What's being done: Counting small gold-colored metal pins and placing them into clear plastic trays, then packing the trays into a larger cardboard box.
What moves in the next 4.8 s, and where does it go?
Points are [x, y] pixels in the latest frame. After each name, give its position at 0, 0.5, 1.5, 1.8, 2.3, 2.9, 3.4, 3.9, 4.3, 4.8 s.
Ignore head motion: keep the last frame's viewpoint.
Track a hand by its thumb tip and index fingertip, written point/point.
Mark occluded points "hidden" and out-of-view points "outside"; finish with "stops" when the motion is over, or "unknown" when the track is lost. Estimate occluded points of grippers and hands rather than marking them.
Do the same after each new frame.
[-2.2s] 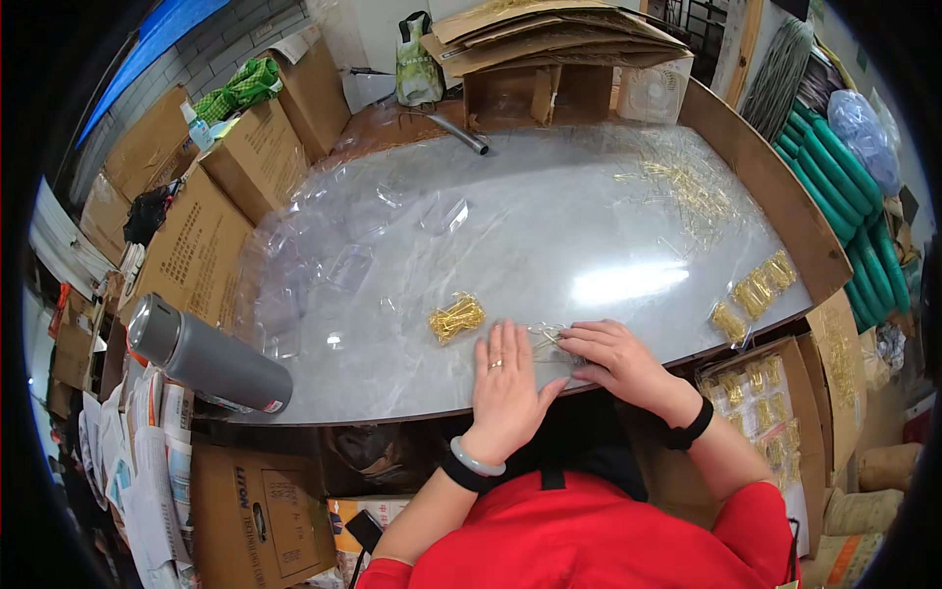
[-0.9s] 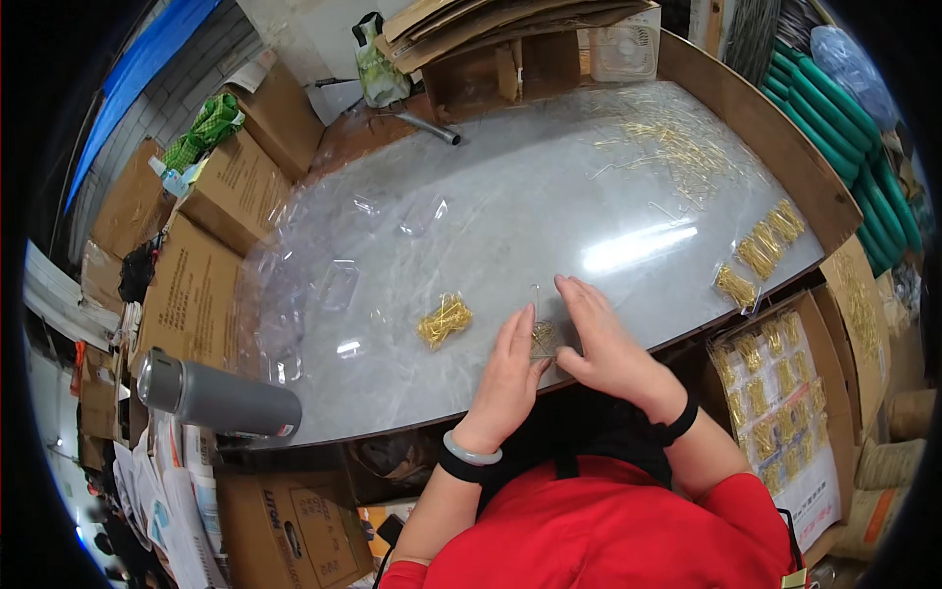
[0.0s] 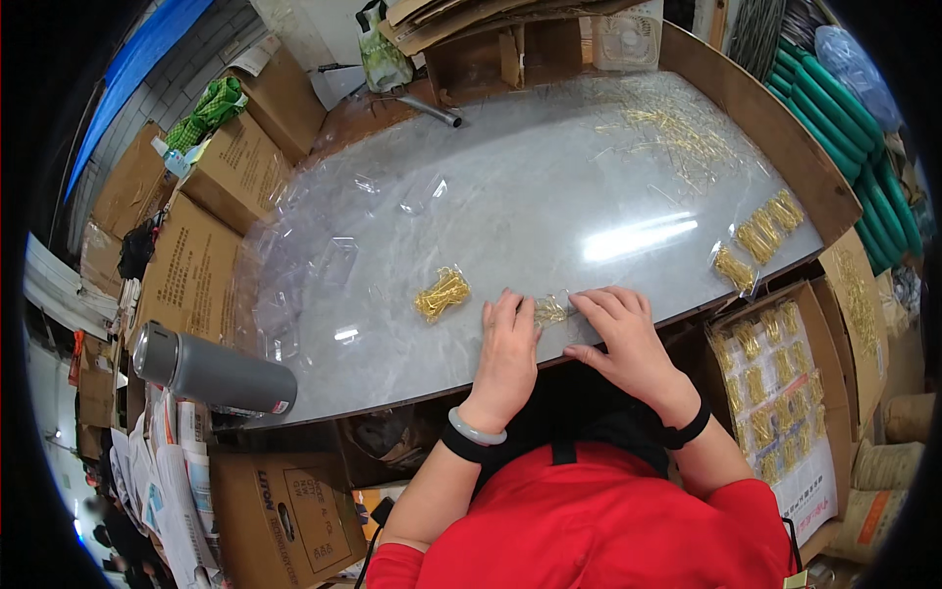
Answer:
small bunch of loose gold pins: [551, 312] [548, 314] [543, 314] [541, 314] [542, 313] [515, 335] [531, 333] [530, 334] [535, 333] [522, 357]
clear plastic tray of gold pins: [442, 294] [442, 294] [442, 294] [442, 294] [442, 294] [442, 294] [442, 294] [441, 296] [470, 368] [531, 407]
left hand: [537, 333]/[529, 299] [548, 343]/[537, 294] [524, 343]/[532, 290] [524, 339]/[523, 279] [524, 335]/[521, 278] [513, 350]/[493, 303] [522, 344]/[507, 328] [414, 316]/[419, 326] [447, 387]/[455, 388] [508, 422]/[517, 423]
right hand: [577, 341]/[579, 294] [555, 326]/[552, 294] [556, 325]/[545, 284] [554, 322]/[533, 280] [552, 325]/[543, 286] [543, 336]/[534, 325] [554, 336]/[549, 326] [556, 332]/[552, 324] [560, 333]/[556, 324] [552, 357]/[542, 347]

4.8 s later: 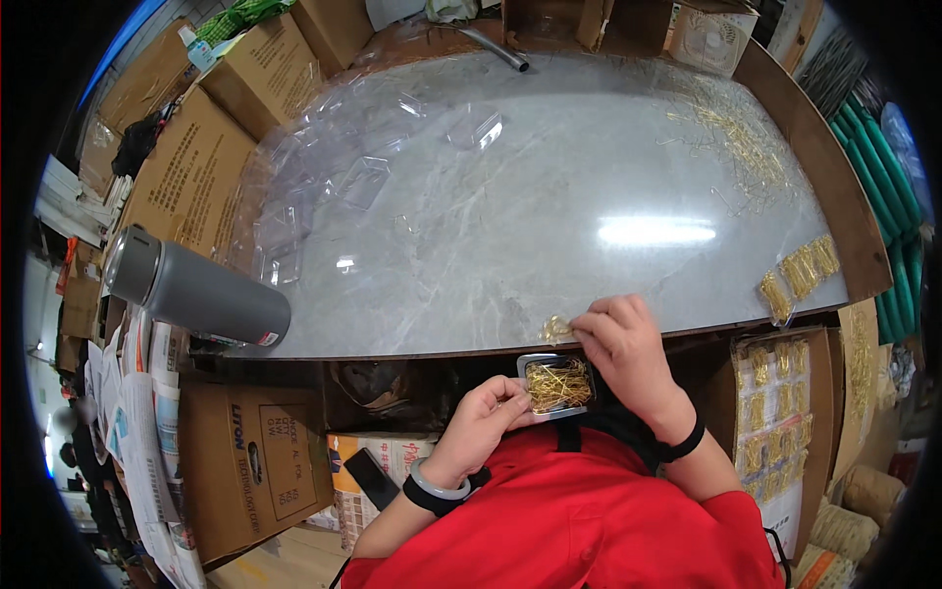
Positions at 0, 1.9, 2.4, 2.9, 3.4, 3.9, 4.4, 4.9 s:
clear plastic tray of gold pins: [558, 386] [544, 301] [565, 302] [571, 305] [568, 303] [562, 301] [553, 299] [559, 294]
left hand: [522, 395]/[531, 397] [530, 316]/[520, 280] [557, 328]/[549, 275] [558, 328]/[554, 282] [562, 329]/[556, 282] [554, 320]/[551, 284] [551, 320]/[547, 280] [547, 319]/[546, 272]
right hand: [587, 336]/[581, 323] [566, 288]/[557, 278] [598, 298]/[587, 266] [602, 278]/[600, 259] [592, 303]/[594, 270] [571, 314]/[574, 269] [566, 288]/[564, 248] [580, 276]/[582, 235]

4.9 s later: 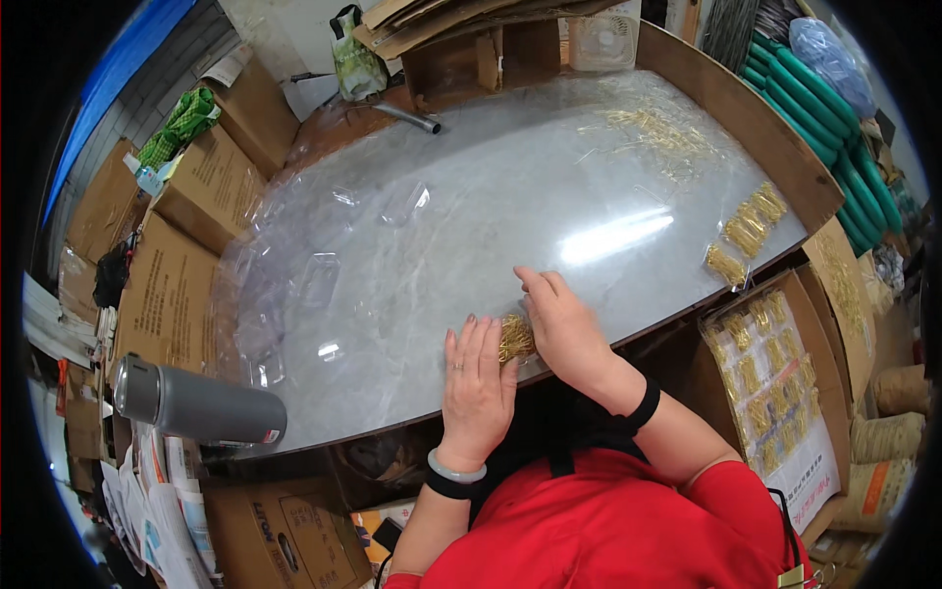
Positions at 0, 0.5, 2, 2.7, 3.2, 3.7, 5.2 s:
clear plastic tray of gold pins: [512, 337] [498, 348] [502, 352] [536, 312] [533, 314] [540, 312] [557, 326]
clear plastic tray of gold pins: [726, 265] [726, 265] [726, 265] [726, 265] [726, 265] [726, 265] [596, 259]
left hand: [509, 361]/[496, 321] [508, 390]/[443, 314] [523, 384]/[470, 313] [490, 369]/[445, 309] [552, 377]/[516, 325] [540, 366]/[505, 316] [548, 355]/[519, 293]
right hand: [529, 314]/[521, 276] [504, 368]/[500, 316] [505, 372]/[510, 321] [531, 334]/[536, 285] [532, 341]/[538, 289] [539, 337]/[542, 289] [627, 263]/[626, 265]

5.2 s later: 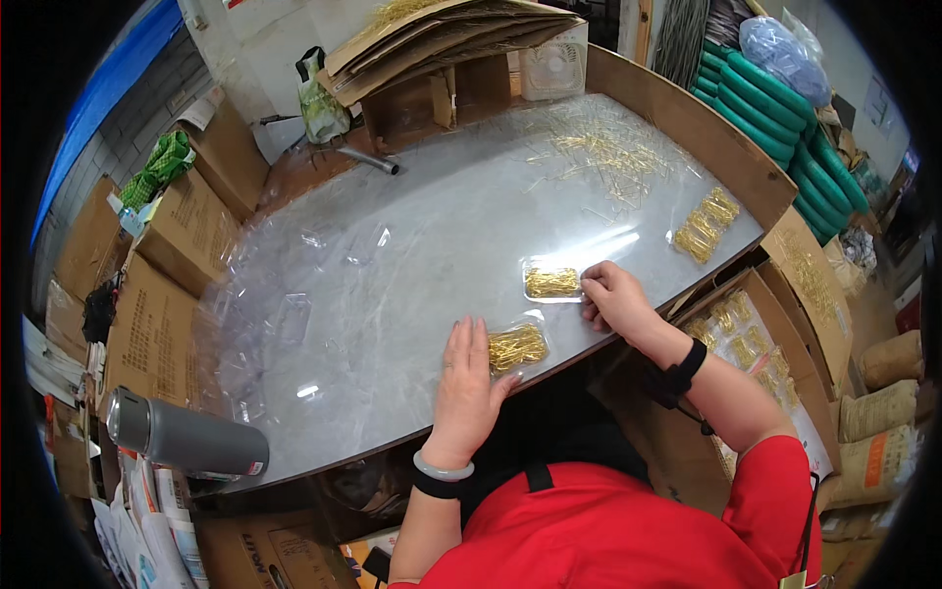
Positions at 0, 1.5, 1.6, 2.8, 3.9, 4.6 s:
clear plastic tray of gold pins: [517, 348] [474, 341] [473, 340] [624, 347] [745, 504] [745, 504]
clear plastic tray of gold pins: [552, 281] [488, 287] [485, 287] [632, 284] [749, 486] [748, 490]
right hand: [581, 282]/[581, 284] [491, 305]/[505, 315] [490, 307]/[505, 317] [640, 310]/[640, 326] [747, 506]/[745, 515] [751, 506]/[749, 515]

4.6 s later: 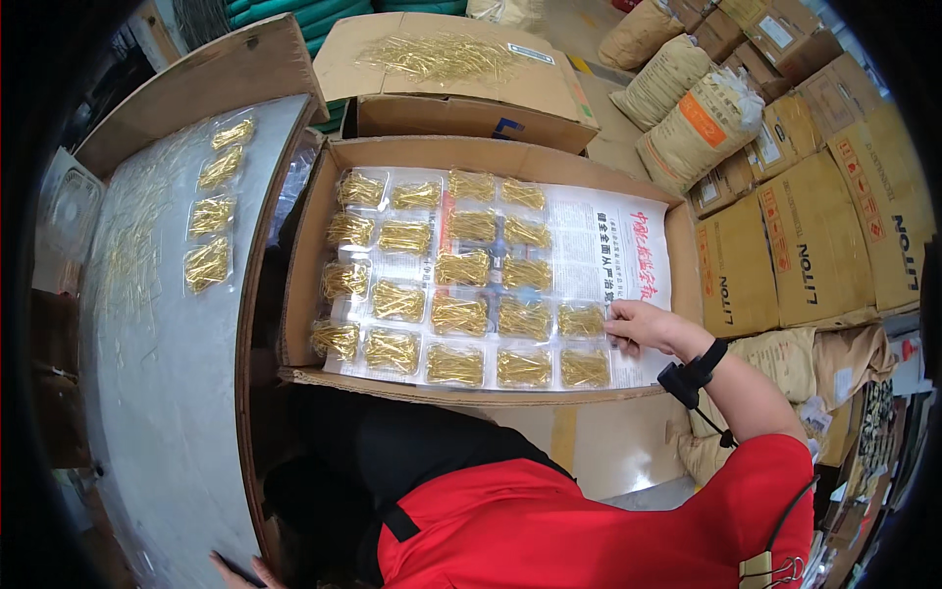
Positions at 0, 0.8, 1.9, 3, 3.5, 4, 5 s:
clear plastic tray of gold pins: [208, 264] [208, 264] [320, 268] [577, 271] [579, 273] stops
clear plastic tray of gold pins: [212, 214] [212, 214] [296, 216] [578, 234] stops
right hand: [603, 327]/[611, 334] [263, 208]/[272, 221] [370, 209]/[374, 217] [597, 251]/[603, 259] [601, 244]/[606, 259] [598, 252]/[605, 263] [606, 316]/[614, 324]

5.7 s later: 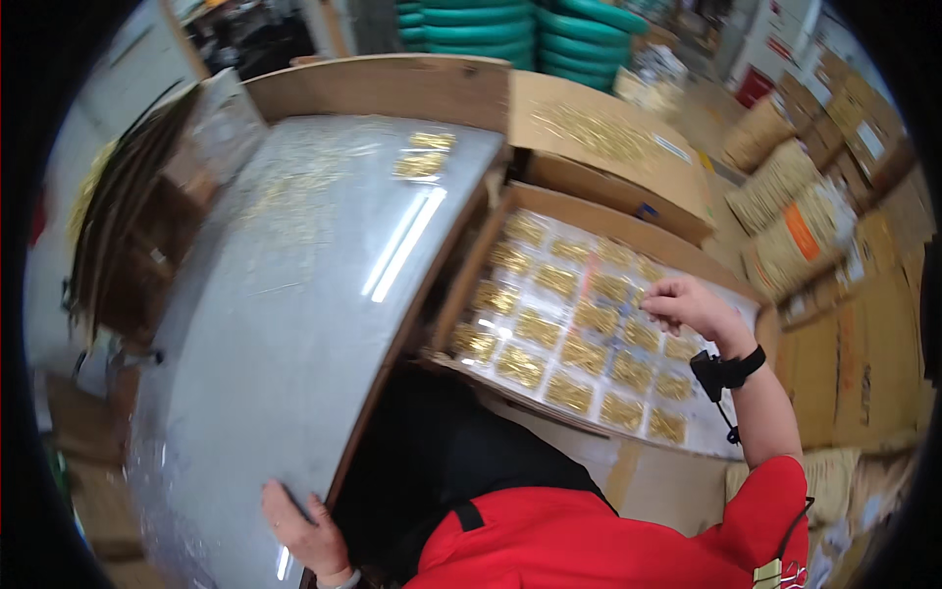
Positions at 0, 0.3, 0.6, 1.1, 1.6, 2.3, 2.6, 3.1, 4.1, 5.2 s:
clear plastic tray of gold pins: [419, 166] [419, 166] [421, 165] [665, 231] [693, 277] [688, 286] stops
clear plastic tray of gold pins: [431, 141] [431, 141] [431, 141] [431, 141] [431, 141] [431, 141] [431, 141] [436, 139] [734, 313] [719, 308]
right hand: [640, 305]/[641, 312] [473, 171]/[475, 181] [448, 162]/[450, 170] [690, 238]/[687, 245] [709, 287]/[708, 290] [703, 292]/[703, 300] [670, 247]/[667, 251] [462, 129]/[464, 135] [747, 312]/[743, 318] [739, 303]/[736, 309]

